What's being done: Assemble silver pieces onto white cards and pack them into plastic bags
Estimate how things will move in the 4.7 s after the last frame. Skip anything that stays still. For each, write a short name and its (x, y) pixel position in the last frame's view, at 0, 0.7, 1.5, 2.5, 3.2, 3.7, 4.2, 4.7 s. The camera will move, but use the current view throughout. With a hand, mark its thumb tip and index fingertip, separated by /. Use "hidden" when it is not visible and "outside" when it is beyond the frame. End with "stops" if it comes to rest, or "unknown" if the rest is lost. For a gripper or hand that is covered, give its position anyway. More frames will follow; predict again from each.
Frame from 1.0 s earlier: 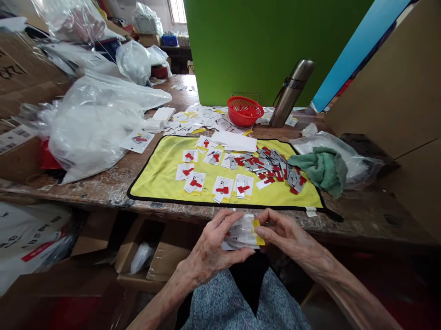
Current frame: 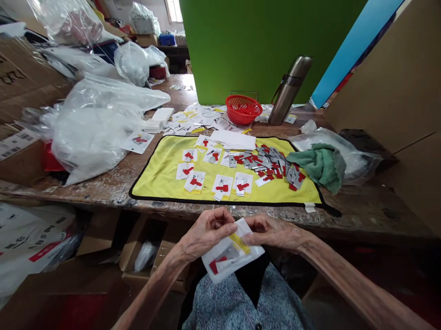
white and clear plastic bag: (232, 251) (241, 233) (273, 191) (273, 187) stops
white card with red and silver pieces: (229, 253) (242, 236) (273, 194) stops
white and clear plastic bag: hidden hidden (237, 139) (239, 136) (236, 189) (241, 186) (233, 173) (234, 189)
left hand: (243, 226)/(234, 231) (245, 208)/(237, 215) (233, 135)/(230, 135) (235, 133)/(231, 137) (238, 182)/(233, 190) (237, 195)/(226, 207) (239, 197)/(245, 206) (238, 184)/(237, 181)
right hand: (241, 242)/(235, 245) (247, 209)/(254, 220) (282, 176)/(279, 174) (248, 137)/(242, 145) (241, 188)/(250, 198) (238, 198)/(241, 207) (247, 183)/(243, 183) (245, 197)/(238, 185)

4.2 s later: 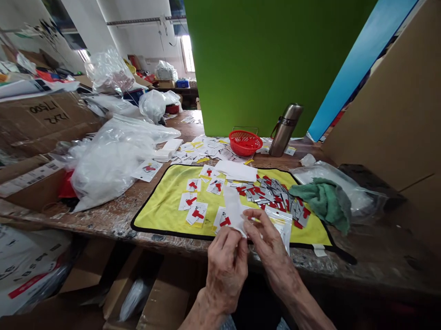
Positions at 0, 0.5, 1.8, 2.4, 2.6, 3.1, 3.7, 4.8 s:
white and clear plastic bag: (235, 211) (236, 229) (213, 243) (205, 250) (206, 247) (222, 253) (227, 247) (225, 267)
white card with red and silver pieces: (247, 217) (247, 217) (247, 217) (240, 213) (242, 227) (238, 250) (228, 249) (222, 270)
left hand: (241, 239)/(247, 250) (239, 225)/(239, 219) (225, 251)/(214, 227) (218, 255)/(206, 229) (220, 254)/(207, 227) (232, 264)/(231, 232) (239, 258)/(236, 227) (234, 236)/(227, 244)
right hand: (248, 222)/(245, 222) (246, 240)/(240, 224) (249, 221)/(254, 213) (242, 216)/(245, 212) (238, 227)/(241, 225) (237, 251)/(240, 244) (233, 237)/(243, 241) (230, 243)/(240, 250)

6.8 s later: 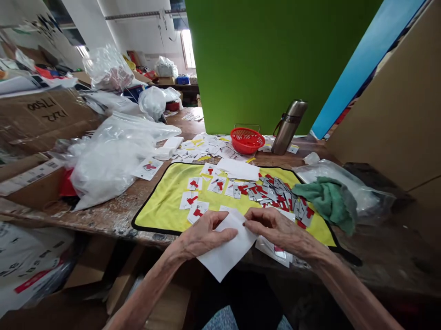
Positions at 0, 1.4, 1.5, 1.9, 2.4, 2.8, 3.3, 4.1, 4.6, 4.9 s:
white and clear plastic bag: (227, 244) (229, 224) (230, 232) (234, 248) (223, 224) (221, 224) (237, 225) (235, 252) (225, 258) (222, 258)
left hand: (240, 232)/(238, 231) (238, 235)/(232, 244) (235, 232)/(234, 249) (238, 240)/(232, 257) (230, 240)/(224, 255) (228, 240)/(228, 253) (232, 240)/(226, 244) (249, 278)/(239, 227) (235, 266)/(233, 240) (226, 263)/(227, 240)
right hand: (244, 224)/(246, 230) (231, 238)/(240, 252) (230, 243)/(241, 257) (230, 247)/(243, 261) (242, 239)/(234, 247) (246, 239)/(238, 247) (248, 233)/(244, 231) (226, 246)/(230, 252) (224, 260)/(224, 251) (222, 252)/(221, 247)

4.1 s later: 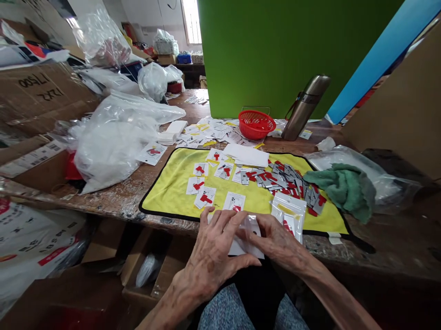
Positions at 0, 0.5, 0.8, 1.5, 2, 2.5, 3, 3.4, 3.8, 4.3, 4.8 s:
white and clear plastic bag: (245, 237) (234, 242) (230, 242) (196, 222) (200, 214) (225, 224) (233, 219) (228, 214) (227, 217) (233, 222) (227, 235)
white card with red and silver pieces: (234, 204) (234, 204) (234, 204) (234, 204) (241, 198) (252, 222) (247, 217) (243, 208) (232, 215) (233, 224) (225, 238)
left hand: (258, 261)/(249, 213) (244, 250)/(243, 225) (235, 246)/(236, 225) (204, 201)/(210, 199) (213, 220)/(208, 200) (241, 237)/(233, 203) (244, 230)/(238, 200) (243, 225)/(234, 196) (241, 227)/(236, 199) (246, 234)/(238, 200) (240, 215)/(230, 220)
right hand: (236, 231)/(239, 237) (233, 244)/(232, 235) (231, 236)/(229, 231) (231, 204)/(242, 194) (230, 201)/(232, 195) (247, 222)/(244, 217) (239, 203)/(252, 210) (238, 209)/(248, 208) (234, 212)/(242, 220) (230, 220)/(237, 224) (237, 233)/(235, 230)

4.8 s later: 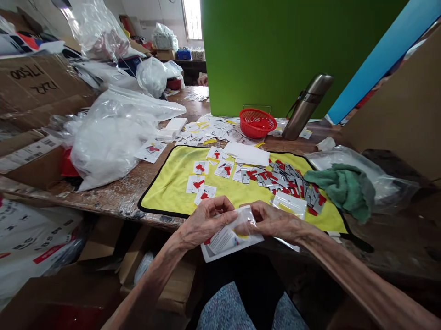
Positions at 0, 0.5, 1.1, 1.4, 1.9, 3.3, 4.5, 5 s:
white and clear plastic bag: (231, 235) (238, 233) (283, 227) (282, 232) (292, 219) stops
white card with red and silver pieces: (229, 237) (239, 236) (285, 230) (285, 231) (288, 228) stops
white and clear plastic bag: hidden hidden hidden (246, 154) (253, 157) (241, 199) (231, 199) (239, 206)
left hand: (244, 215)/(233, 219) (249, 207)/(238, 215) (259, 172)/(255, 180) (240, 151)/(240, 149) (247, 157)/(240, 153) (242, 208)/(238, 220) (240, 211)/(242, 218) (238, 194)/(240, 189)
right hand: (240, 232)/(238, 229) (250, 206)/(251, 217) (295, 207)/(291, 205) (281, 181)/(279, 186) (263, 157)/(260, 162) (249, 212)/(249, 219) (244, 201)/(238, 200) (246, 202)/(241, 197)

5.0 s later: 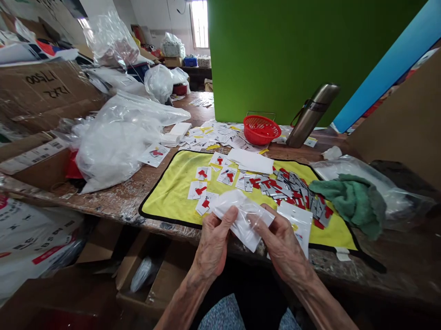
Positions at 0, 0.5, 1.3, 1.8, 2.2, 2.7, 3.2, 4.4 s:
white and clear plastic bag: (241, 217) (233, 216) (183, 220) (184, 215) (180, 217) (182, 219) (189, 205) (230, 217)
white card with red and silver pieces: (206, 203) (206, 203) (206, 203) (206, 203) (202, 200) (204, 199) (218, 202) (228, 216)
left hand: (240, 206)/(243, 199) (232, 209)/(230, 202) (194, 214)/(191, 207) (190, 199)/(192, 199) (186, 200)/(189, 201) (189, 201)/(191, 202) (198, 212)/(192, 201) (242, 228)/(238, 202)
right hand: (248, 214)/(243, 207) (248, 210)/(239, 203) (229, 210)/(228, 216) (208, 203)/(218, 198) (202, 202)/(213, 199) (202, 199)/(213, 193) (214, 198)/(219, 190) (229, 207)/(236, 210)

